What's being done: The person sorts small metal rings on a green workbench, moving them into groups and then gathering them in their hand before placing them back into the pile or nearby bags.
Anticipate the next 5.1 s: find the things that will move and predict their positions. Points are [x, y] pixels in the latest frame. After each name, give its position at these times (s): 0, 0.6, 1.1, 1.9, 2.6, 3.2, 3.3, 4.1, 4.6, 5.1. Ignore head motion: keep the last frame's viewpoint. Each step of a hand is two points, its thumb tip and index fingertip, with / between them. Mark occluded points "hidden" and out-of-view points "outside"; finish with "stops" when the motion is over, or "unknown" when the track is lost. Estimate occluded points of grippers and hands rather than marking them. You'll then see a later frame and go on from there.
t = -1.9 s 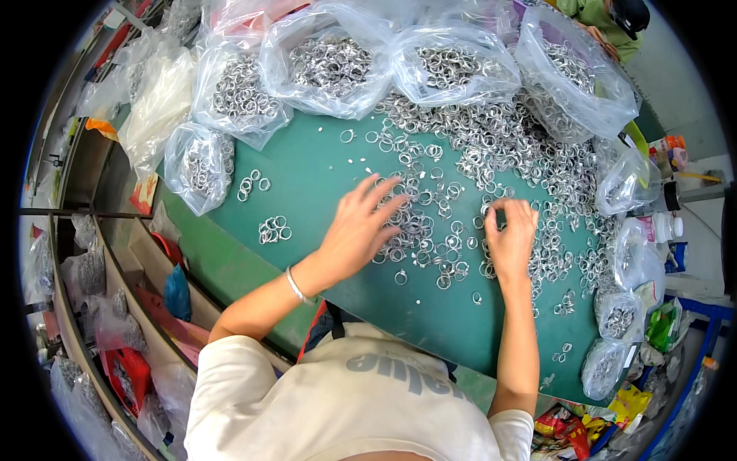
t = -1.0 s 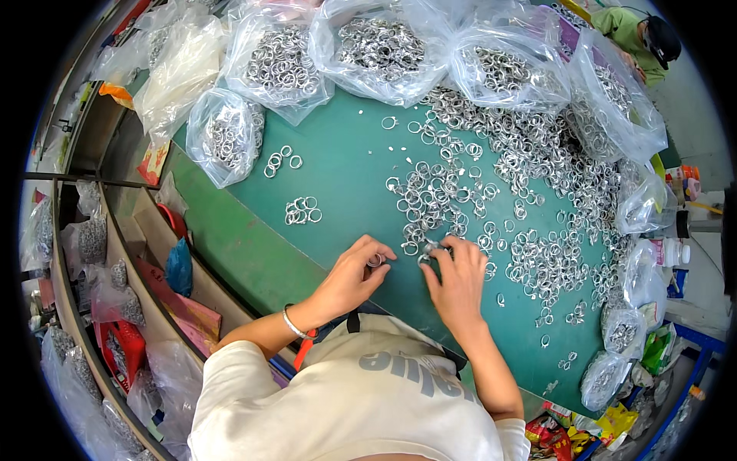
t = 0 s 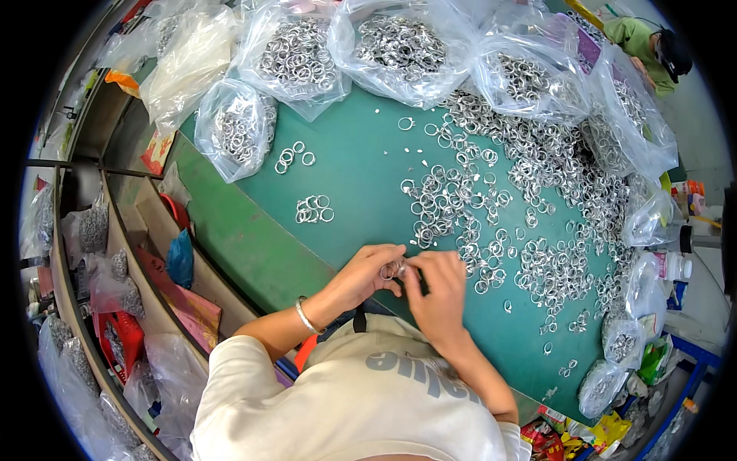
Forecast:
interlocked silver rings: hidden hidden hidden hidden [432, 209] [406, 224] [406, 228] [409, 234] [408, 228] [418, 240]
small bunch of silver rings: [395, 269] [345, 210] [375, 210] [346, 209] stops
left hand: [399, 246]/[400, 263] [359, 215]/[351, 202] [374, 223]/[376, 214] [433, 213]/[434, 203] [424, 218]/[426, 213] [396, 232]/[409, 208] [398, 236]/[411, 213] [398, 235]/[409, 221] [407, 244]/[412, 223] [407, 247]/[410, 236]
right hand: [411, 268]/[416, 259] [471, 257]/[475, 245] [454, 241]/[456, 236] [457, 243]/[464, 239] [412, 260]/[414, 252] [422, 225]/[407, 227] [419, 227]/[406, 226] [418, 237]/[417, 229] [418, 239]/[415, 235] [426, 235]/[421, 232]

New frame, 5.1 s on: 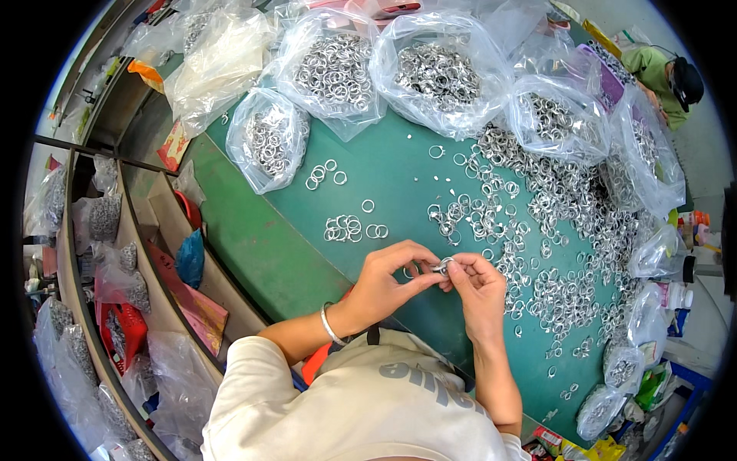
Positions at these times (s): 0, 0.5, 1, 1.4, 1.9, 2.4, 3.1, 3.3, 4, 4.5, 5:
interlocked silver rings: [443, 266] [446, 274] [446, 277] [439, 277] [446, 285] [445, 285] [447, 285] [448, 286] [451, 296] [447, 297] hidden
left hand: [432, 272]/[437, 262] [426, 274]/[440, 268] [435, 283]/[442, 271] [431, 272]/[432, 271] [435, 289]/[437, 283] [436, 294]/[446, 268] [436, 286]/[449, 275] [438, 285]/[448, 281] [438, 295]/[441, 290] [438, 294]/[442, 293] [442, 278]/[449, 268]
right hand: [451, 262]/[446, 258] [456, 270]/[444, 262] [452, 271]/[445, 265] [448, 276]/[447, 273] [450, 282]/[450, 280] [451, 282]/[451, 275] [454, 286]/[456, 277] [458, 287]/[459, 278] [452, 305]/[457, 294] stops

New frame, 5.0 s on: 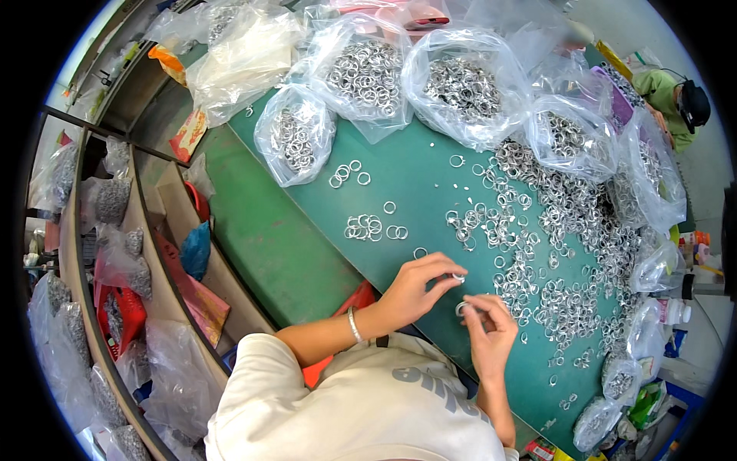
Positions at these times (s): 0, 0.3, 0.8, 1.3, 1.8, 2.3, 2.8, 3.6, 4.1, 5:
small bunch of silver rings: [397, 233] [397, 233] [412, 246] [426, 264] [423, 263] [388, 189] [354, 174] stops
left hand: [456, 282]/[463, 272] [452, 267]/[463, 252] [404, 251]/[416, 233] [413, 281]/[422, 240] [411, 272]/[427, 240] [378, 194]/[391, 170] [419, 223]/[432, 196] [472, 245]/[485, 242] [492, 216]/[503, 206] [493, 244]/[510, 233]
right hand: [466, 307]/[467, 296] [480, 295]/[481, 287] [435, 278]/[436, 257] [428, 291]/[438, 257] [422, 280]/[433, 252] [384, 200]/[391, 177] [466, 250]/[465, 232] [507, 287]/[521, 265] [570, 277]/[578, 269] [527, 277]/[529, 275]

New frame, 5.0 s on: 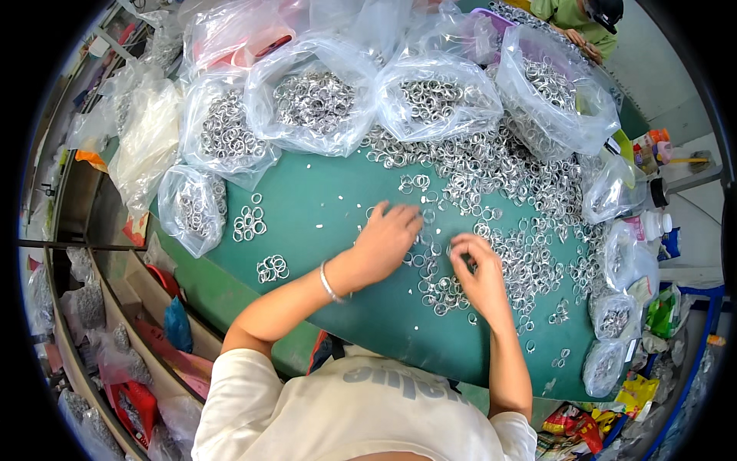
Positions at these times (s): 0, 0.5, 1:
left hand: [408, 237]/[420, 219] [387, 304]/[396, 284] [394, 317]/[406, 304]
right hand: [453, 257]/[454, 254] [416, 312]/[421, 294] [433, 278]/[435, 261]

